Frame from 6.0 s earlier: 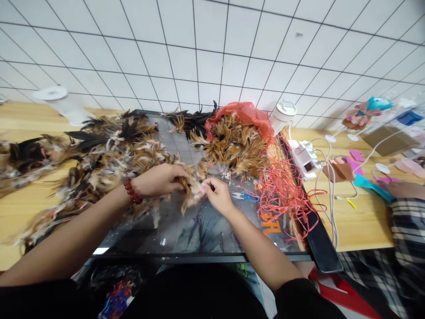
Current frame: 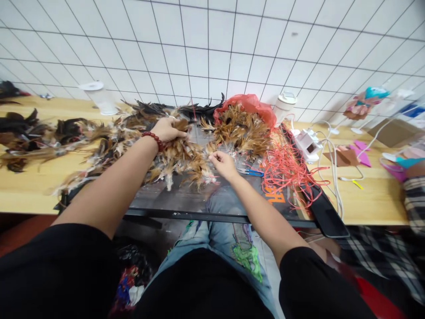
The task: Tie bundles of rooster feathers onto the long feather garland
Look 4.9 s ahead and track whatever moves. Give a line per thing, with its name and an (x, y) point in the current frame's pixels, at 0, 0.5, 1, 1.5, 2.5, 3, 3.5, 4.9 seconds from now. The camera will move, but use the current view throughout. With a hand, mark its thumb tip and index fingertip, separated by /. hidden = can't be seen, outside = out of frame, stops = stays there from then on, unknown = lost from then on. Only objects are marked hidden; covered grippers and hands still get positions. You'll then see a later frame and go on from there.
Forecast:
brown feather bundle: hidden hidden hidden (218, 148) (217, 141) (213, 149) (221, 146) (244, 137)
left hand: (187, 135)/(180, 124) (187, 132)/(190, 129) (190, 143)/(188, 144) (211, 153)/(209, 151) (213, 152)/(210, 153) (203, 145)/(201, 146) (217, 158)/(213, 161) (197, 143)/(197, 138)
right hand: (210, 157)/(211, 161) (211, 154)/(213, 159) (210, 155)/(213, 161) (208, 153)/(212, 153) (215, 148)/(216, 151) (220, 145)/(222, 151) unknown

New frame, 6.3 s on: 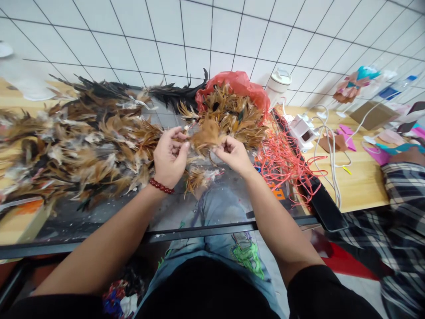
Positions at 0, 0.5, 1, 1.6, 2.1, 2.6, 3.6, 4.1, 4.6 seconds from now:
brown feather bundle: (207, 137) (207, 139) (199, 142) (200, 142) (198, 141) (198, 140) (171, 136) (195, 147) (191, 141)
left hand: (191, 149)/(187, 134) (208, 156)/(205, 159) (208, 161)/(200, 161) (210, 162)/(200, 162) (201, 154)/(196, 157) (201, 153)/(195, 157) (190, 137)/(186, 146) (205, 157)/(198, 157) (200, 149)/(196, 152)
right hand: (211, 152)/(215, 151) (206, 148)/(209, 151) (200, 154)/(204, 155) (203, 154)/(205, 156) (202, 154)/(202, 152) (202, 151)/(206, 153) (199, 153)/(205, 161) (202, 150)/(206, 155) (197, 157)/(204, 153)

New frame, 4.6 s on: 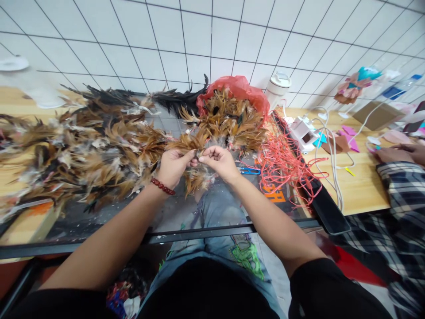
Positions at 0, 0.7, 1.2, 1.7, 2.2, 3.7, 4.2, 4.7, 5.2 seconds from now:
brown feather bundle: (191, 144) (198, 148) (196, 144) (197, 145) (196, 148) (213, 142) (230, 132) (240, 128) hidden
left hand: (201, 152)/(197, 155) (206, 160)/(200, 156) (205, 157)/(199, 154) (203, 157)/(196, 155) (205, 160)/(195, 154) (207, 159)/(201, 154) (202, 155)/(196, 143) (189, 148)/(186, 138) (182, 143)/(178, 134)
right hand: (197, 159)/(205, 155) (202, 157)/(209, 160) (199, 154)/(208, 156) (203, 156)/(206, 158) (200, 157)/(205, 151) (208, 147)/(212, 156) (226, 137)/(227, 138) (247, 129)/(246, 117) (211, 153)/(208, 153)

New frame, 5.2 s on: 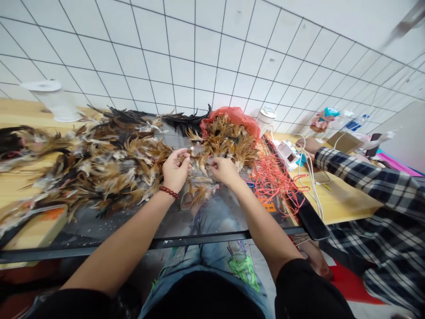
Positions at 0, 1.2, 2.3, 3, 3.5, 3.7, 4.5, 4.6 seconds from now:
brown and white feather bundle: (199, 190) (204, 170) (212, 165) (214, 167) (219, 161) (223, 155) (239, 152) (238, 152)
left hand: (190, 159)/(187, 151) (195, 160)/(192, 156) (205, 167)/(202, 170) (205, 166)/(200, 169) (208, 168)/(204, 172) (204, 165)/(200, 171) (205, 165)/(202, 168) (202, 164)/(200, 164)
right hand: (214, 168)/(210, 168) (206, 164)/(206, 166) (204, 166)/(205, 169) (204, 167)/(204, 170) (208, 163)/(210, 166) (215, 158)/(216, 162) (229, 157)/(234, 163) (232, 157)/(236, 158)

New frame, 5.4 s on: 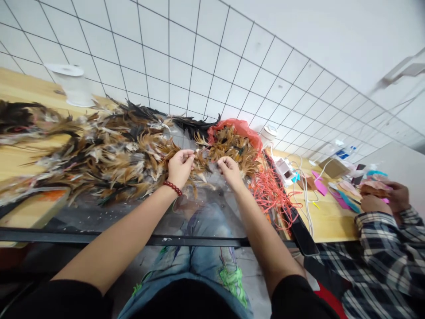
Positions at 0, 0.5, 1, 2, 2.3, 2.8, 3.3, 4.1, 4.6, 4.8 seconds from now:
small brown feather bundle: hidden hidden (202, 174) (203, 166) (205, 167) (202, 170) (199, 172) (219, 162) (215, 165) (218, 162)
left hand: (197, 156)/(195, 153) (212, 167)/(207, 170) (204, 157)/(194, 160) (210, 165)/(207, 164) (212, 166)/(208, 163) (208, 162)/(205, 162) (196, 148)/(191, 153) (202, 154)/(197, 157) (202, 163)/(203, 160) (209, 166)/(208, 164)
right hand: (217, 162)/(217, 166) (212, 163)/(213, 167) (208, 187)/(210, 184) (214, 163)/(218, 165) (212, 164)/(215, 166) (205, 167)/(208, 169) (204, 171)/(205, 175) (215, 167)/(218, 167) (207, 168)/(210, 169) (211, 165)/(213, 166)

